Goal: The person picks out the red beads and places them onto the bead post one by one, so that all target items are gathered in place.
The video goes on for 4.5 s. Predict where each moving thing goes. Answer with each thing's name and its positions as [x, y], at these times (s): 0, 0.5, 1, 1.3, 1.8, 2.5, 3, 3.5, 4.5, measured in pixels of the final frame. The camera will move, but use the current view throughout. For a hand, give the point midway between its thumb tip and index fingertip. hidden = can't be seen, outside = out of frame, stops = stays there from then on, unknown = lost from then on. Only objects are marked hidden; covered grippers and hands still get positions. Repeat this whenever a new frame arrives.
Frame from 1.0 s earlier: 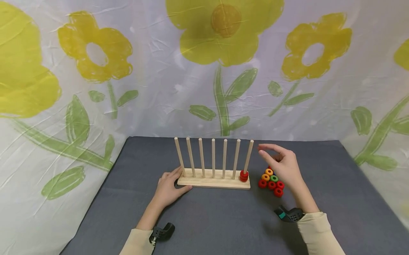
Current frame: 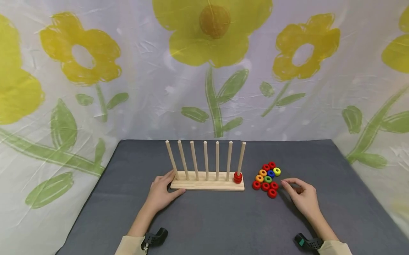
right hand: [275, 181] [273, 183] [272, 184] stops

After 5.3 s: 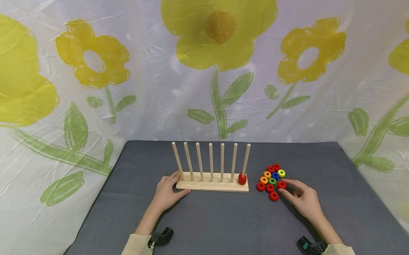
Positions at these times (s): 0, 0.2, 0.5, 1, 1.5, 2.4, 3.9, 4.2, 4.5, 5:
red bead: [282, 185] [282, 185] [282, 185] [282, 184] [280, 182] [268, 175] [260, 161] [259, 158] [257, 156] [256, 150]
right hand: [273, 184] [274, 184] [274, 184] [274, 183] [272, 182] [261, 175] [253, 162] [252, 159] [250, 156] [250, 151]

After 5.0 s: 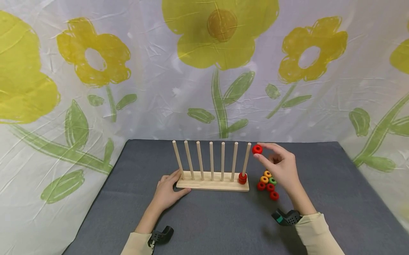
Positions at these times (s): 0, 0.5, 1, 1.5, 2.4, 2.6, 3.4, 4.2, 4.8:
red bead: [257, 149] [257, 145] [257, 143] [253, 142] [249, 145] [248, 147] [248, 150] [243, 173] [243, 173]
right hand: [251, 151] [250, 147] [250, 145] [247, 143] [242, 146] [242, 149] [242, 151] stops

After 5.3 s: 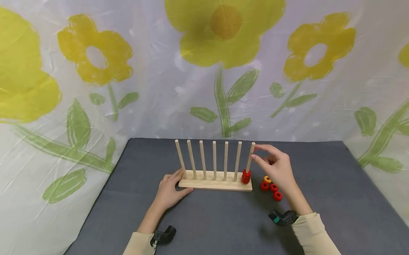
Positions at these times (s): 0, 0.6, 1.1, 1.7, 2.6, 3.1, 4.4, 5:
right hand: [247, 152] [254, 151] [270, 160] [284, 169] [281, 163] [280, 166] [274, 167] [274, 167]

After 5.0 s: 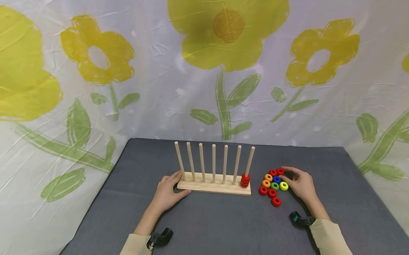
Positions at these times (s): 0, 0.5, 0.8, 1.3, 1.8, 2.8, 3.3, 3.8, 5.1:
red bead: [281, 171] [281, 172] [281, 171] [281, 171] [282, 170] [281, 167] [281, 164] [281, 161] [272, 159]
right hand: [274, 171] [274, 171] [274, 171] [274, 171] [274, 171] [273, 167] [273, 164] [273, 161] [266, 159]

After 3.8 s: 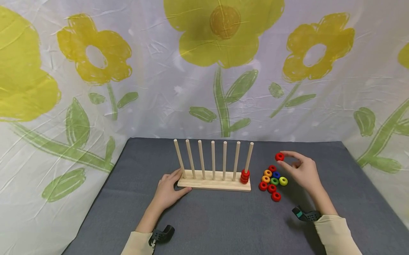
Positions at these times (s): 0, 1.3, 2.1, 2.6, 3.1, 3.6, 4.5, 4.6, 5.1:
red bead: [280, 157] [271, 154] [267, 147] [265, 145] [265, 145] [262, 140] [256, 141] stops
right hand: [272, 157] [264, 155] [261, 147] [259, 146] [259, 147] [256, 141] [251, 142] stops

